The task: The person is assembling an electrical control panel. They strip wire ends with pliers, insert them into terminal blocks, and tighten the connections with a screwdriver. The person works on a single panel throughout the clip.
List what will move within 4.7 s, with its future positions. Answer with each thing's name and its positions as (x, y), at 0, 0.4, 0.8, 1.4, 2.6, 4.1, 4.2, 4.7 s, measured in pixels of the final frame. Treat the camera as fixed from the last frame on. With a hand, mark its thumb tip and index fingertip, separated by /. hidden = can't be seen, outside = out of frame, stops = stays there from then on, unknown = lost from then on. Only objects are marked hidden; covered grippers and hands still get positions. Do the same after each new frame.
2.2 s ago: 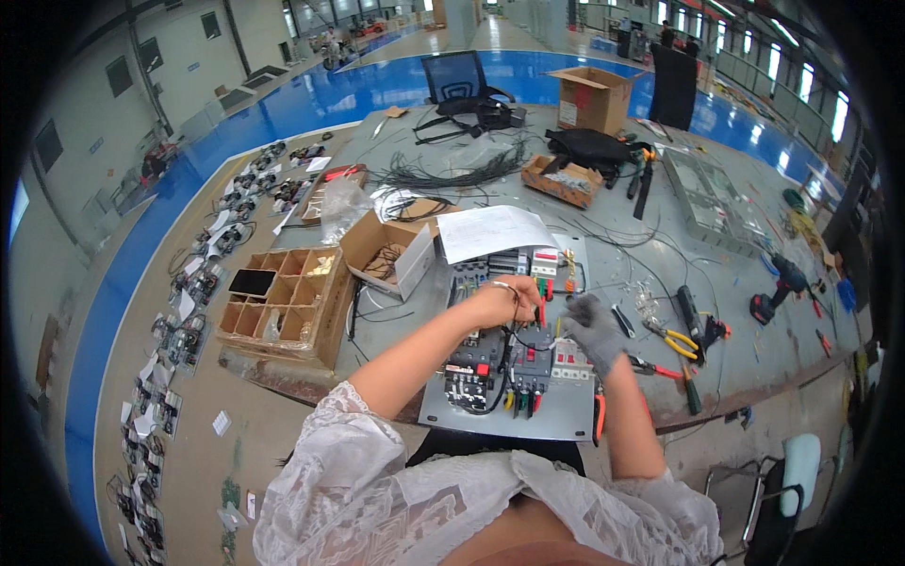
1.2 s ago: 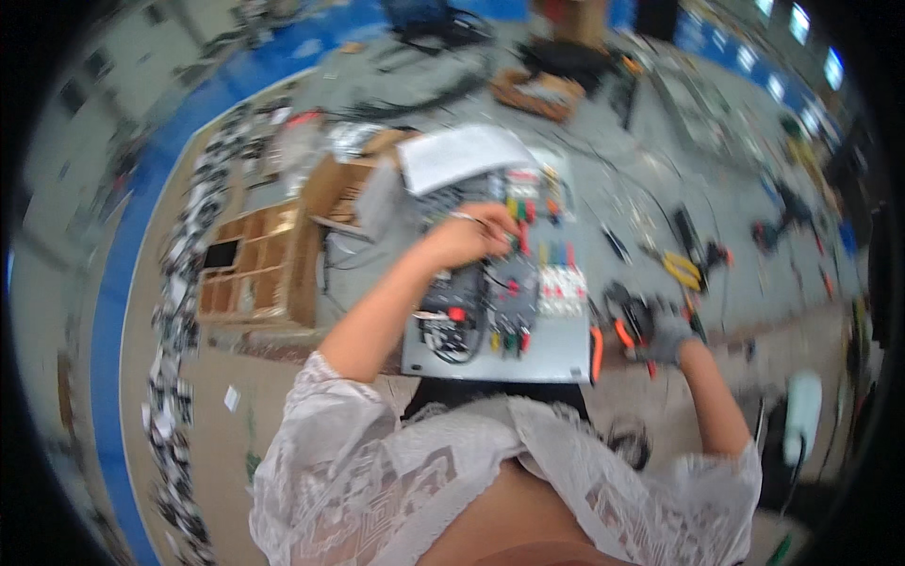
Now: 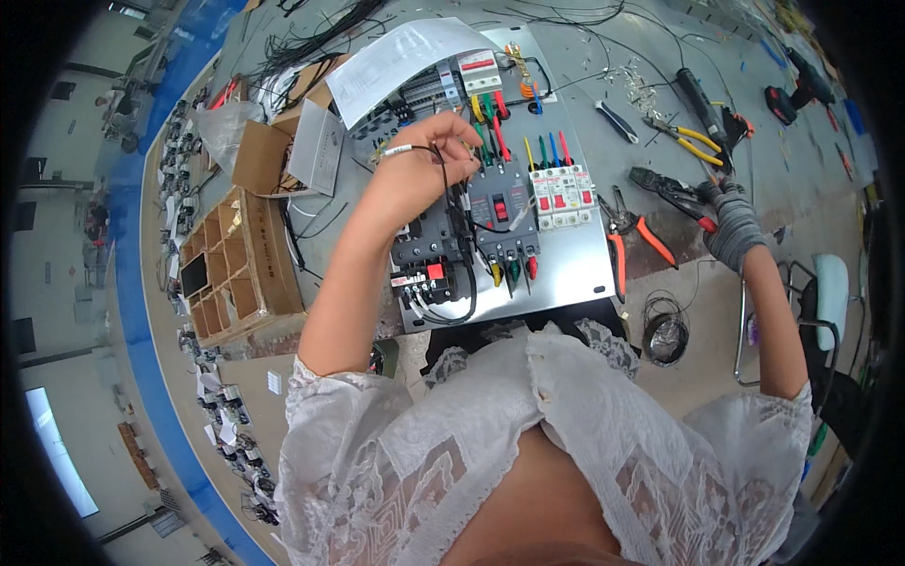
red-handled black crimping pliers: (680, 195) (534, 153) (514, 150) (520, 160) (526, 151) (522, 156) stops
black wire with white label sleeve: (430, 150) (428, 156) (433, 157) (433, 156) (416, 163) (402, 166) stops
left hand: (473, 168)/(475, 149) (472, 172)/(474, 152) (463, 177)/(472, 155) (462, 175)/(470, 153) (468, 184)/(479, 165) (466, 186)/(472, 171) (465, 186)/(472, 170) (457, 176)/(471, 149)
right hand: (714, 226)/(708, 189) (607, 215)/(582, 150) (597, 217)/(574, 149) (590, 209)/(573, 166) (579, 170)/(535, 129) (577, 171)/(537, 137) (580, 173)/(542, 138) (590, 187)/(556, 143)

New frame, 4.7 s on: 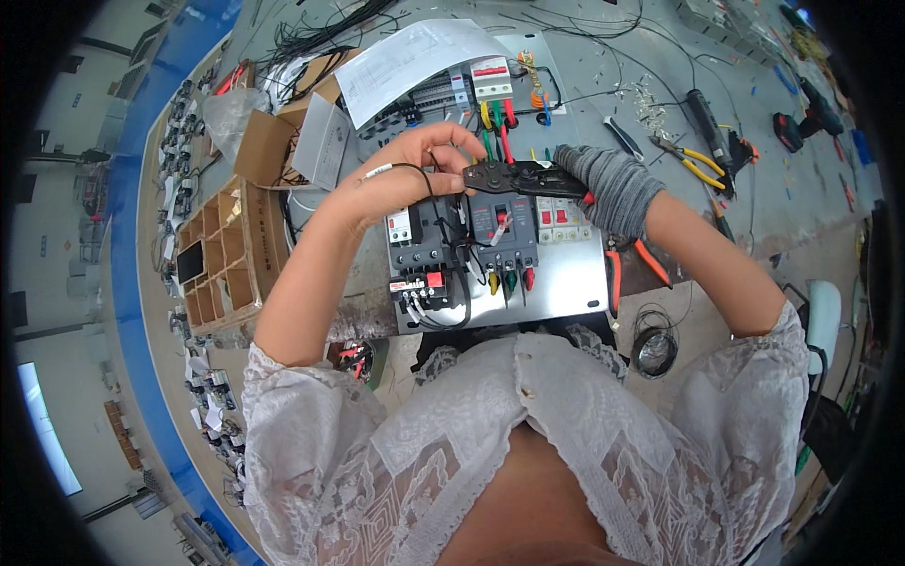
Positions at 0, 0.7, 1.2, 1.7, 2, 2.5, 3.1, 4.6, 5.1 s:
red-handled black crimping pliers: (529, 178) (529, 176) (525, 178) (634, 162) (645, 176) (651, 182) stops
black wire with white label sleeve: (413, 166) (417, 161) (419, 168) (426, 158) (425, 147) (403, 159) stops
short black wire with white label sleeve: (486, 245) (486, 245) (486, 245) (486, 245) (486, 245) hidden hidden (506, 283) (513, 273)
left hand: (462, 185)/(478, 159) (462, 183)/(473, 156) (462, 187)/(478, 151) (472, 164)/(470, 165) (460, 148)/(464, 139) (370, 350)/(368, 343) (476, 351)/(462, 312) (524, 272)/(528, 255) (529, 263)/(535, 248)
right hand: (593, 203)/(563, 157) (586, 196)/(561, 154) (583, 204)/(565, 154) (652, 210)/(664, 156) (650, 206)/(673, 166) (666, 311)/(666, 302) (665, 137)/(669, 130) (636, 112)/(640, 104) (634, 106)/(631, 95)

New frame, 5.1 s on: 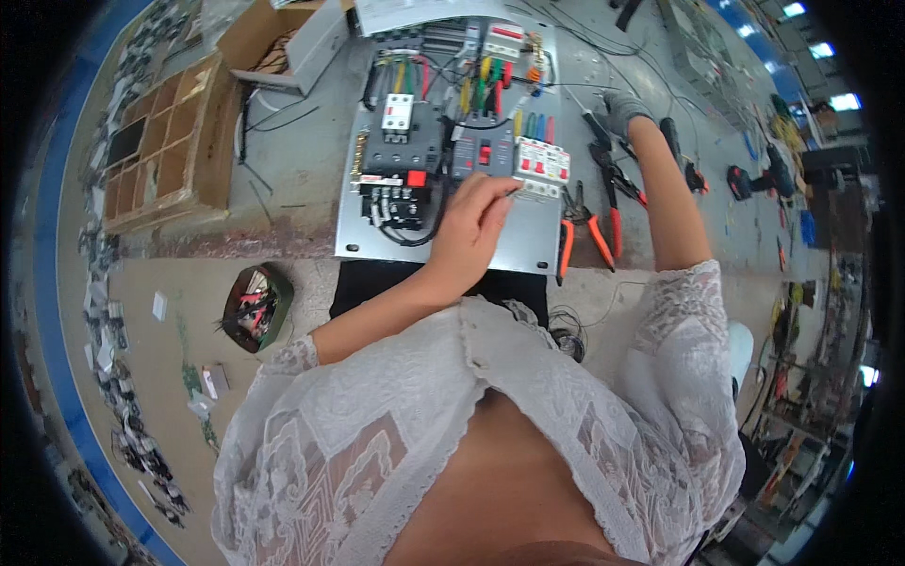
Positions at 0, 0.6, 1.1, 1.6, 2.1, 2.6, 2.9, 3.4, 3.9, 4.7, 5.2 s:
red-handled black crimping pliers: (611, 174) (611, 174) (611, 174) (611, 174) (611, 174) (611, 174) (613, 180) (586, 196) (537, 200) stops
left hand: (504, 201)/(513, 188) (507, 187)/(513, 178) (508, 192)/(514, 183) (510, 193)/(509, 180) (515, 197)/(523, 174) (508, 191)/(509, 166) (515, 190)/(517, 167) (507, 181)/(509, 159) stops
right hand: (611, 113)/(611, 104) (531, 167)/(529, 162) (529, 172)/(524, 173) (526, 180)/(523, 179) (530, 180)/(526, 190) (608, 220)/(646, 193) (620, 226)/(641, 185) (616, 241)/(622, 196) (584, 250)/(586, 189) (581, 249)/(578, 199) (577, 256)/(570, 203)

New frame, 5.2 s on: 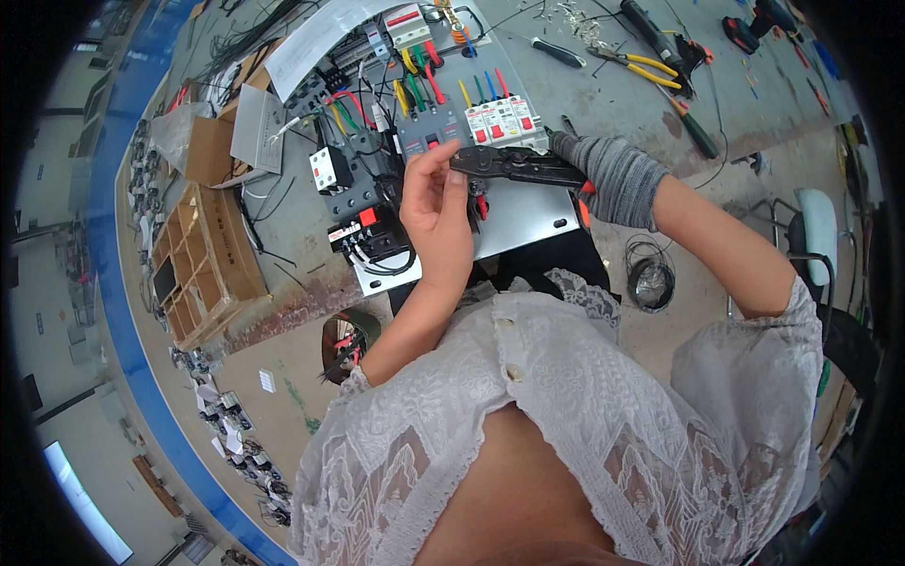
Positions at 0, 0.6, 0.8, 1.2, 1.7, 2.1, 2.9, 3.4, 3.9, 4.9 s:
red-handled black crimping pliers: (515, 164) (506, 139) (500, 138) (501, 142) (504, 149) (510, 155) (591, 100) (600, 112) stops
left hand: (461, 169)/(451, 145) (450, 177)/(446, 148) (446, 178)/(443, 149) (446, 178)/(445, 149) (448, 180)/(447, 147) (452, 172)/(453, 145) (473, 165)/(455, 131) (378, 338)/(360, 319) (436, 331)/(431, 321) (263, 247)/(282, 248)
right hand: (589, 198)/(558, 145) (568, 134)/(516, 94) (567, 132)/(509, 96) (569, 143)/(519, 104) (572, 156)/(536, 110) (571, 166)/(540, 124) (613, 145)/(612, 91) (660, 190)/(664, 183) (606, 319)/(611, 313) (600, 271)/(598, 267)

